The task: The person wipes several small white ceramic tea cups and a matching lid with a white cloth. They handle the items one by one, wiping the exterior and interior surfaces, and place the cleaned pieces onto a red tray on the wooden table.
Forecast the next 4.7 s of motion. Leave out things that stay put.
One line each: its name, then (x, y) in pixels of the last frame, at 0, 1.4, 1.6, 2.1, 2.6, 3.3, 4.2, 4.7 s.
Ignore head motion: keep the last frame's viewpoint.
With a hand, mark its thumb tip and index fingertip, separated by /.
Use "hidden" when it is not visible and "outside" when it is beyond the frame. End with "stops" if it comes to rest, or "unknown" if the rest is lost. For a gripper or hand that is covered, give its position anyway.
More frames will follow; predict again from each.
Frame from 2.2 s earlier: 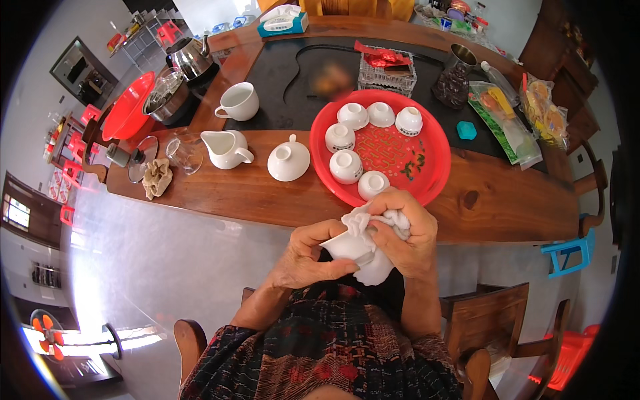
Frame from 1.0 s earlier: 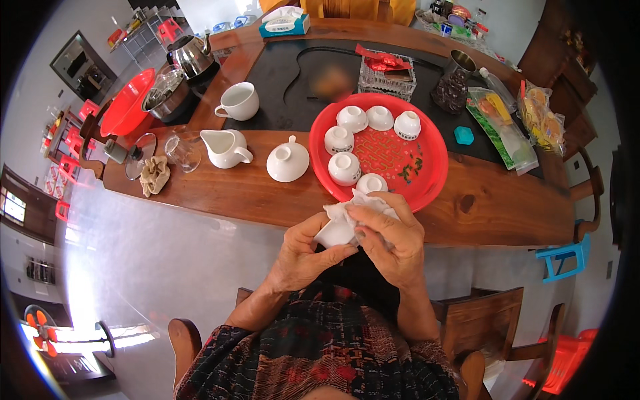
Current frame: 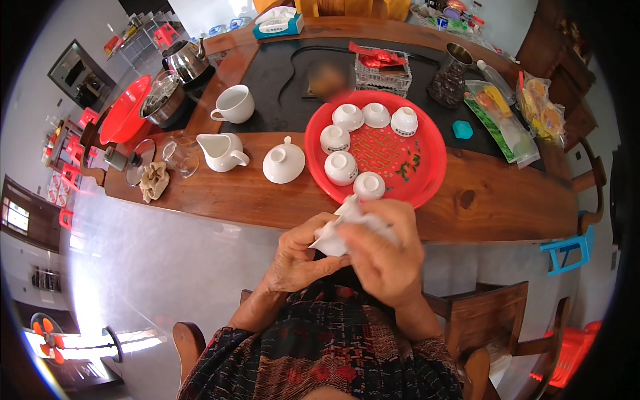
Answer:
white ceramic gaiwan bowl: (328, 238) (325, 204) (335, 206) (330, 202) (335, 190) (335, 196) (374, 130) (383, 130)
white cloth: (358, 224) (362, 219) (381, 194) (371, 203) (330, 223) (371, 214) (441, 206) (445, 210)
left hand: (348, 261)/(348, 226) (281, 193)/(326, 178) (296, 196)/(333, 180) (302, 198)/(336, 181) (300, 201)/(329, 186) (307, 198)/(331, 178) (375, 163)/(375, 151) (382, 158)/(380, 151)
right hand: (356, 239)/(351, 221) (350, 232)/(352, 205) (372, 209)/(376, 186) (356, 217)/(357, 199) (320, 234)/(315, 228) (359, 224)/(361, 212) (434, 212)/(439, 200) (440, 212)/(445, 203)

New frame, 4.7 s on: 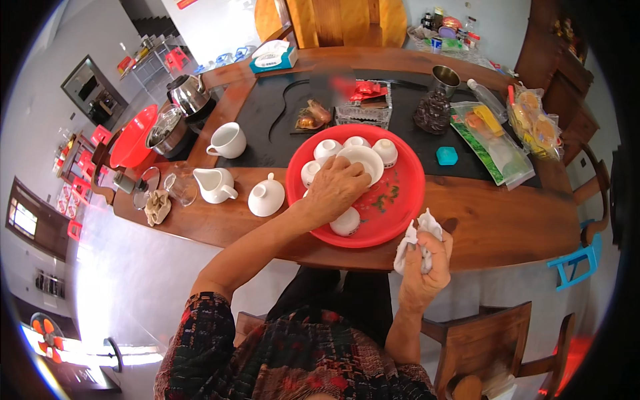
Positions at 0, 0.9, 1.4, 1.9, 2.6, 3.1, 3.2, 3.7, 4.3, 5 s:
white cloth: (418, 241) (404, 242) (346, 231) (361, 234) (352, 223) (360, 248) (360, 244) (337, 251) (329, 244) (338, 244)
white ceramic lid with knob: (265, 197) (271, 196) (302, 220) (327, 231) (327, 246) (323, 228) (324, 227) (315, 224) (310, 223) (320, 234)
left hand: (363, 191)/(361, 184) (273, 196)/(263, 183) (308, 233)/(295, 215) (314, 243)/(324, 221) (323, 255)/(330, 236) (307, 239)/(315, 220) (310, 240)/(315, 221) (311, 239)/(313, 228) (309, 241)/(309, 231) (311, 246)/(316, 232)
right hand: (413, 244)/(417, 235) (402, 245)/(405, 235) (345, 245)/(347, 230) (352, 236)/(356, 227) (344, 224)/(341, 215) (346, 248)/(365, 225) (350, 245)/(370, 225) (328, 250)/(338, 235) (328, 253)/(327, 233) (340, 235)/(339, 212)

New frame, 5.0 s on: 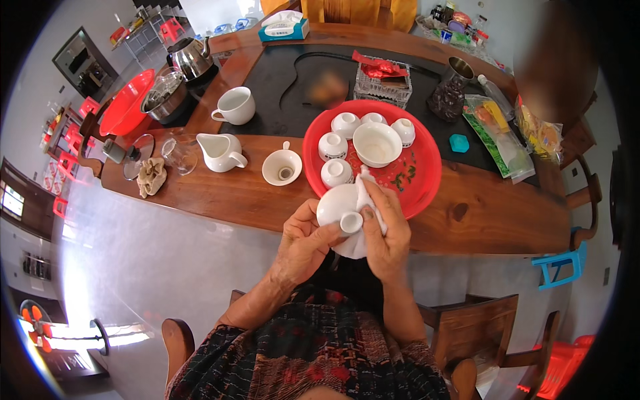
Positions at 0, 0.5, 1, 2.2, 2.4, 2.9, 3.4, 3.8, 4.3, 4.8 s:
white cloth: (362, 220) (370, 200) (339, 219) (326, 237) (333, 219) (335, 229) (339, 202) (340, 211) (335, 198) (354, 253)
white ceramic lid with knob: (342, 209) (346, 202) (340, 184) (336, 207) (337, 202) (326, 208) (327, 223) (333, 215) (325, 226) (335, 216)
left hand: (333, 221)/(337, 207) (327, 200)/(338, 194) (313, 192)/(336, 184) (306, 197)/(345, 195) (310, 198)/(349, 194) (304, 193)/(344, 188) (319, 202)/(349, 192) (310, 199)/(345, 193) (309, 202)/(343, 196) (332, 215)/(326, 186)
right hand: (364, 211)/(365, 186) (365, 198)/(371, 173) (334, 232)/(331, 215) (325, 247)/(324, 227) (333, 224)/(335, 209) (330, 236)/(329, 211) (338, 208)/(341, 187) (344, 225)/(352, 197) (333, 227)/(335, 207) (332, 243)/(340, 226)

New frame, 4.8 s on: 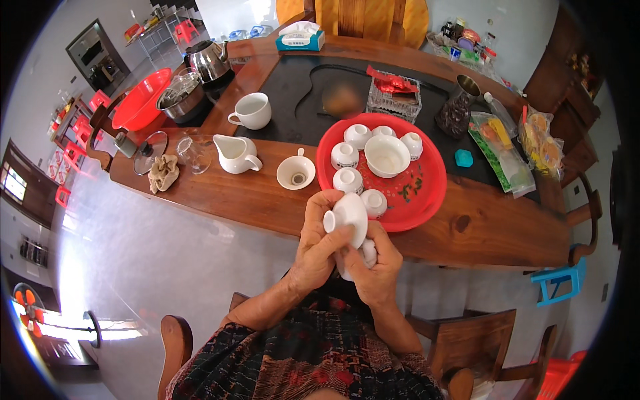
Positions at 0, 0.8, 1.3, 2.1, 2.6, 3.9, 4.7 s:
white cloth: (362, 256) (378, 204) (333, 252) (376, 214) (381, 221) (382, 251) (445, 227)
white ceramic lid with knob: (346, 220) (349, 206) (343, 203) (351, 214) (354, 212) (375, 225) (393, 150)
left hand: (344, 219)/(339, 192) (338, 214)/(336, 214) (331, 209)/(326, 213) (346, 229)/(342, 223) (351, 228)/(347, 223) (367, 242)/(362, 218) (385, 148)/(390, 132)
right hand: (341, 246)/(350, 230) (367, 224)/(375, 198) (334, 260)/(327, 243) (369, 231)/(376, 204) (368, 240)/(373, 225) (373, 232)/(383, 233) (458, 215)/(448, 218)

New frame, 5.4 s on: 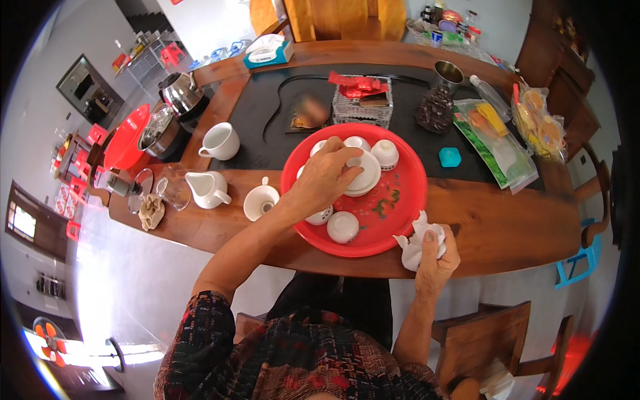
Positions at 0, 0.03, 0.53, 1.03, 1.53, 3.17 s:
white cloth: (419, 243) (420, 243) (422, 242) (425, 241) (335, 226) (312, 262)
white ceramic tea strainer cup with handle: (261, 202) (261, 202) (262, 203) (260, 202) (308, 232) (313, 264)
left hand: (357, 172)/(359, 153) (358, 173)/(360, 152) (275, 219)/(251, 180) (274, 214)/(251, 186) (318, 252)/(304, 206) (332, 284)/(319, 238)
right hand: (430, 231)/(427, 231) (430, 231)/(427, 231) (434, 229)/(430, 229) (439, 229)/(436, 227) (332, 239)/(341, 210) (320, 279)/(318, 262)

